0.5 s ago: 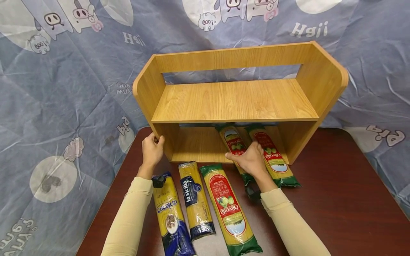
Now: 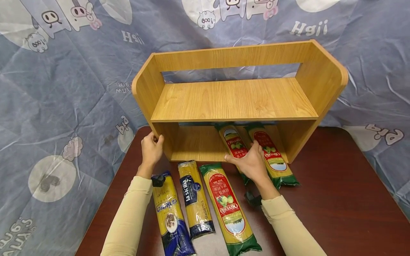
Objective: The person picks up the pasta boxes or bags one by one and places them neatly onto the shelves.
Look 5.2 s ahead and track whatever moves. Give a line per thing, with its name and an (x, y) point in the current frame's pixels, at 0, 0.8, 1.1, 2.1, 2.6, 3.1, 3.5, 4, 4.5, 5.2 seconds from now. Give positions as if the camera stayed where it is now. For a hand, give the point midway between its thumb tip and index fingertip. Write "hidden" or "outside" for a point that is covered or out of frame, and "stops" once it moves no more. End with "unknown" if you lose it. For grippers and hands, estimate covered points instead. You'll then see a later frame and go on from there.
right hand: (247, 147) (248, 155) (246, 160) (234, 182) (231, 190) (228, 199) (227, 205) (228, 212) (231, 211) (232, 210)

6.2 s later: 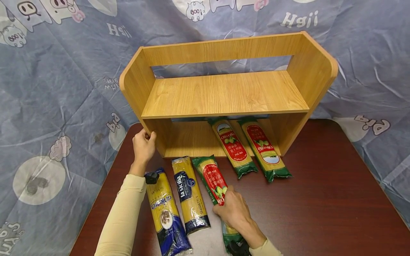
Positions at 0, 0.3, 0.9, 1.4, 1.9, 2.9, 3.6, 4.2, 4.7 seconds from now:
green and yellow Olivoila spaghetti bag: (224, 199) (223, 194) (220, 178) (218, 167) (213, 156) (207, 150) (205, 147) (203, 145) (202, 145)
right hand: (226, 202) (226, 196) (223, 178) (222, 165) (217, 154) (210, 148) (206, 152) stops

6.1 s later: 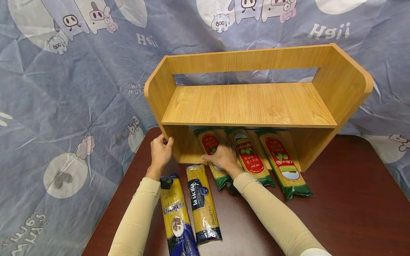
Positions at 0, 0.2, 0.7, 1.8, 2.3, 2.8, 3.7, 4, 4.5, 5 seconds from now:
right hand: (215, 158) (212, 157) (213, 159) (221, 150) (222, 157) (222, 172) (214, 201) (213, 206) (209, 212) (209, 211)

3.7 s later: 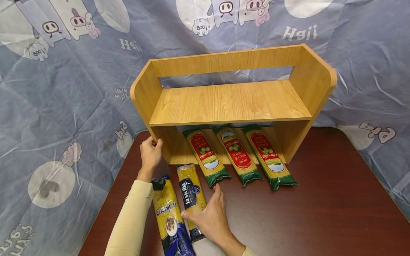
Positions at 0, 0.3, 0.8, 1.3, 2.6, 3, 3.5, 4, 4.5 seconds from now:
navy-label La Sicilia spaghetti bag: (194, 201) (194, 201) (194, 201) (194, 201) (199, 199) (200, 199) (198, 198) (205, 190) (210, 187)
right hand: (205, 197) (204, 202) (200, 208) (201, 208) (210, 212) (209, 211) (209, 210) (217, 201) (222, 195)

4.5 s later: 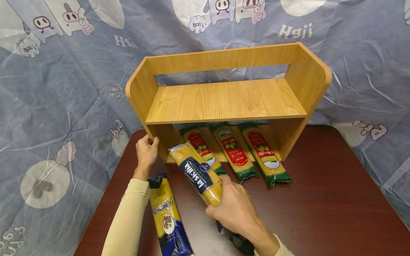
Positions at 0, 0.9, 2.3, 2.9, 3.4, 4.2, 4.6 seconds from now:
navy-label La Sicilia spaghetti bag: (207, 185) (227, 155) (259, 108) (258, 100) stops
right hand: (219, 193) (241, 166) (268, 120) (268, 113) (268, 112) (282, 86) (289, 88)

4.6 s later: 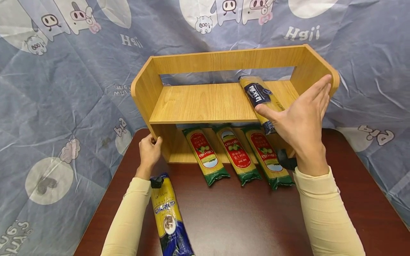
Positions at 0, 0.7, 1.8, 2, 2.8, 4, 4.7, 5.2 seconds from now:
right hand: (296, 90) (273, 114) (223, 157) (217, 162) (196, 191) (173, 221) (167, 229) (175, 224)

